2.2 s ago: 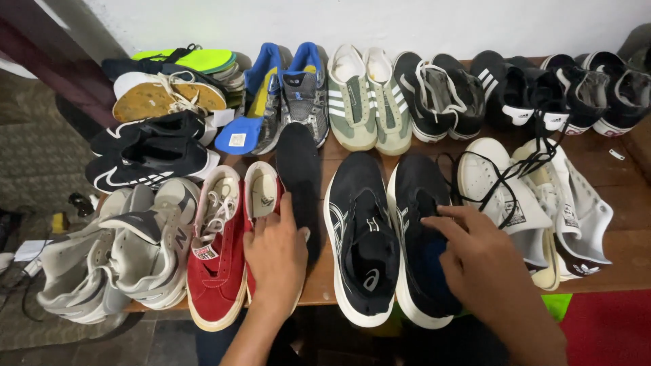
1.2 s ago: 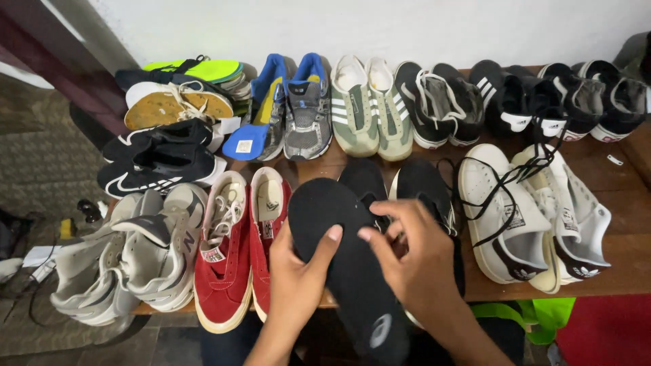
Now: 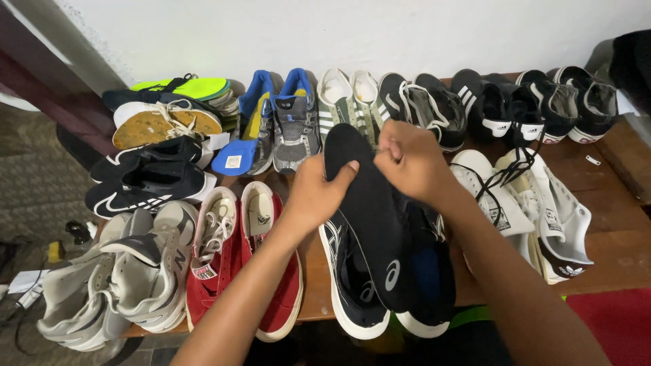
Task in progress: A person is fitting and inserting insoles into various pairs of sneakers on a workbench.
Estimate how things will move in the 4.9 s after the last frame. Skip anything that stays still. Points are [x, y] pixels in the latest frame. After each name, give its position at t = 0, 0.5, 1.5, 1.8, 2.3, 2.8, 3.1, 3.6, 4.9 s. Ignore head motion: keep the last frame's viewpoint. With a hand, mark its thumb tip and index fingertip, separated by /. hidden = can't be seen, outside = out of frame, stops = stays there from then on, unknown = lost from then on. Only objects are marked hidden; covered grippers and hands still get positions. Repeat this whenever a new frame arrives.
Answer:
black insole with white logo: [370, 218] [359, 197] [360, 193] [363, 196] [362, 187] [364, 187] [364, 185] [365, 181] [397, 155]
left hand: [352, 163]/[349, 173] [336, 130]/[333, 101] [320, 108]/[332, 103] [325, 111]/[333, 106] [327, 107]/[332, 94] [326, 106]/[335, 98] [325, 107]/[335, 91] [316, 101]/[325, 92] [358, 230]/[359, 209]
right hand: [383, 151]/[393, 153] [365, 137]/[365, 133] [350, 122]/[348, 122] [340, 124]/[340, 123] [352, 117]/[357, 116] [345, 121]/[348, 118] [360, 108]/[357, 106] [345, 123]/[345, 119] [375, 145]/[369, 129]

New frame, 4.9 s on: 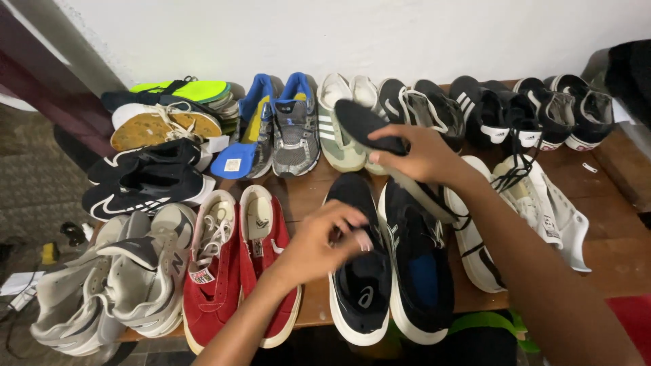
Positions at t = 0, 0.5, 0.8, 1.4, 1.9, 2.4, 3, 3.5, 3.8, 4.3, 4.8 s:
black insole with white logo: [399, 163] [358, 174] [345, 186] [342, 167] [319, 147] [322, 164] [332, 158] [328, 162] [329, 160] [327, 155] [341, 167]
left hand: [360, 237]/[360, 216] [328, 176]/[300, 147] [322, 186]/[314, 169] [310, 163]/[288, 157] [312, 142]/[313, 135] [320, 158]/[304, 153] [345, 157]/[340, 167] [342, 158]/[333, 177] [340, 152]/[330, 172] [342, 153]/[329, 167] [314, 160]/[329, 184]
right hand: [377, 152]/[372, 136] [374, 171]/[347, 164] [383, 199]/[369, 177] [380, 199]/[378, 178] [365, 192]/[373, 177] [387, 172]/[387, 169] [363, 198]/[376, 177] [362, 197]/[379, 197] [376, 174]/[380, 198] [373, 167]/[374, 185] [372, 163]/[367, 156]

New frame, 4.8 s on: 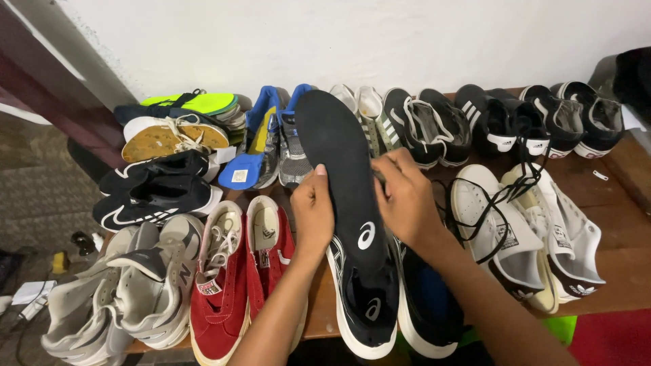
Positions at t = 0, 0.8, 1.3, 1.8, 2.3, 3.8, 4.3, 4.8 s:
black insole with white logo: [346, 179] [348, 171] [360, 178] [454, 207] [501, 303] [465, 348] [441, 315] hidden
black Asics sneaker with white sole: [427, 274] [427, 274] [427, 274] [427, 274] [430, 269] [427, 260] stops
left hand: [319, 172]/[334, 195] [323, 171]/[334, 198] [335, 163]/[352, 183] [436, 278]/[434, 237] [418, 243]/[409, 242] [434, 219]/[408, 225] [431, 218]/[409, 228] [435, 219]/[419, 233]
right hand: [377, 175]/[371, 168] [339, 187]/[346, 194] [334, 199]/[357, 157] [440, 199]/[430, 142] [492, 294]/[451, 234] [433, 292]/[445, 294] [432, 261]/[430, 268] [408, 314]/[448, 310]

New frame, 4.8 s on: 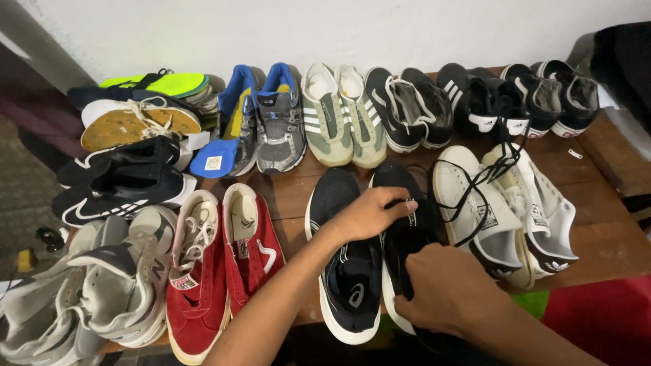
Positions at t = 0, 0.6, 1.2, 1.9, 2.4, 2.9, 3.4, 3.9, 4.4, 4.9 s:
left hand: [417, 203]/[402, 217] [427, 214]/[402, 223] [423, 207]/[421, 213] [418, 202]/[420, 207] [414, 202]/[418, 205] [416, 207]/[425, 204] [421, 211]/[430, 207] [430, 218]/[440, 216] [431, 220]/[435, 217] [450, 238]/[448, 242]
right hand: [392, 299]/[431, 293] [417, 270]/[421, 269] [413, 241]/[419, 256] [409, 242]/[414, 248] [417, 259]/[413, 251] [414, 258]/[418, 270] [426, 266]/[425, 269] [414, 265]/[414, 271] [413, 270]/[417, 272] [412, 259]/[421, 261]

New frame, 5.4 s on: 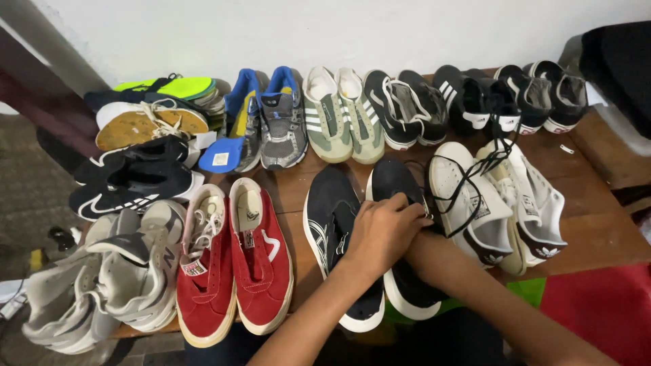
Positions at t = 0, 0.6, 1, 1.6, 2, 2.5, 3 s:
left hand: [425, 216]/[417, 213] [411, 241]/[426, 225] [412, 234]/[425, 224] [413, 228]/[425, 226] [409, 228]/[423, 227] [409, 237]/[426, 232] [410, 237]/[422, 233]
right hand: [408, 251]/[413, 256] [396, 168]/[398, 163] [389, 163]/[389, 158] [406, 143]/[415, 158] [395, 150]/[388, 149] [321, 186]/[316, 180] [349, 154]/[339, 149]

